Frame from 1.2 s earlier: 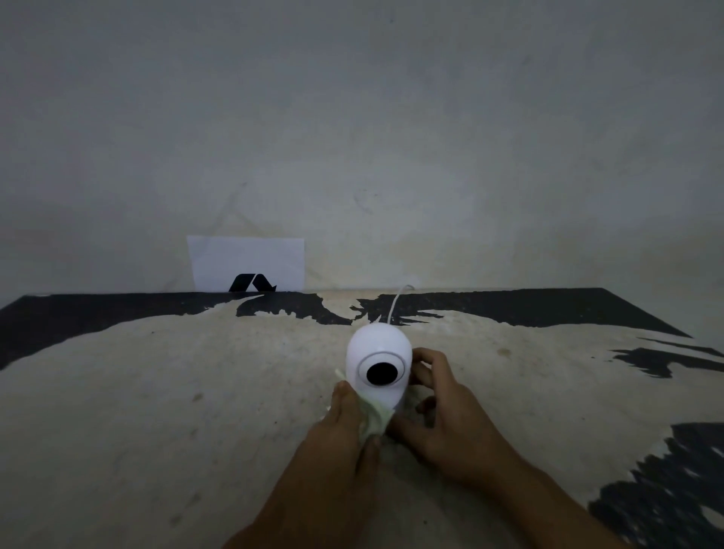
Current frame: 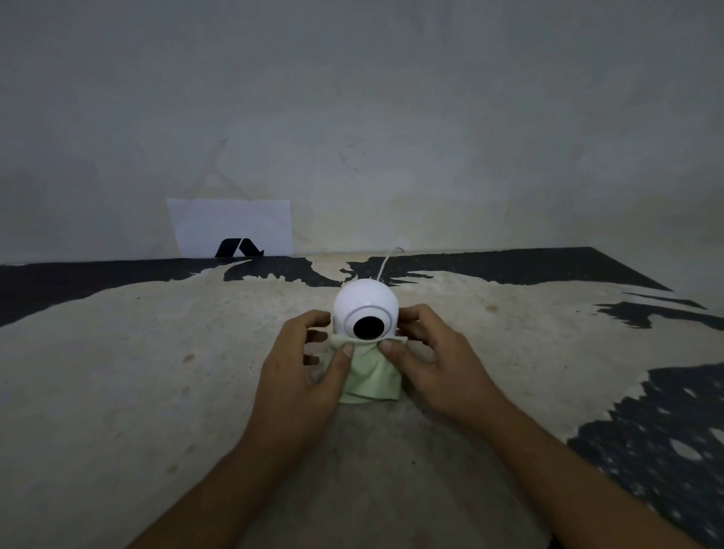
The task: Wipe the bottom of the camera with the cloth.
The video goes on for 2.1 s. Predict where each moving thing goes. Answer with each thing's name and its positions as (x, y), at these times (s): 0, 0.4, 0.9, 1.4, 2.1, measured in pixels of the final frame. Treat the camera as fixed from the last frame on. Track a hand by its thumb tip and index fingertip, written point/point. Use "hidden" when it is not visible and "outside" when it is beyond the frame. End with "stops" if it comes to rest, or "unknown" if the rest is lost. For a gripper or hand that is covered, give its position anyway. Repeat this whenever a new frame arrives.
light green cloth: (371, 371) (375, 354) (366, 388) (415, 350) (461, 337)
left hand: (351, 346)/(336, 314) (351, 347)/(343, 305) (344, 346)/(338, 307) (346, 351)/(340, 313) (363, 365)/(339, 310)
right hand: (382, 343)/(387, 320) (390, 327)/(386, 323) (370, 362)/(382, 317) (430, 323)/(423, 331) (469, 324)/(486, 290)

